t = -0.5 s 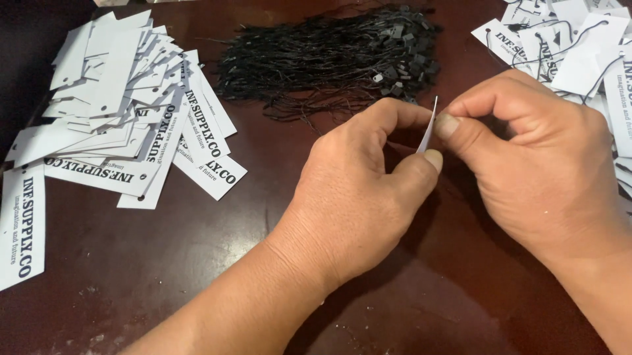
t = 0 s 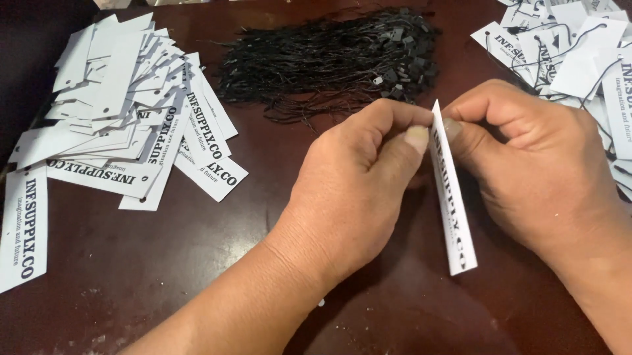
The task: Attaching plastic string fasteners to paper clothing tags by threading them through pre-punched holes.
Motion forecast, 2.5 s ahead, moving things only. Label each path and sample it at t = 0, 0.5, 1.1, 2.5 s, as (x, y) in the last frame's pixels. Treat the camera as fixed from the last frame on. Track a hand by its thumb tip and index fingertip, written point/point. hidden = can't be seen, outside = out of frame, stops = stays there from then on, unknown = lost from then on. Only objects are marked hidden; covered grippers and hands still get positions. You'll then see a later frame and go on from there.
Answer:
white printed paper clothing tag: (452, 187) (490, 212) (456, 181) (463, 145)
black string fastener: hidden hidden (421, 138) (416, 109)
left hand: (420, 133)/(438, 137) (413, 138)/(407, 158) (404, 131)/(395, 151) (450, 142)/(404, 70)
right hand: (434, 123)/(439, 133) (439, 146)/(412, 158) (447, 141)/(435, 149) (470, 124)/(466, 98)

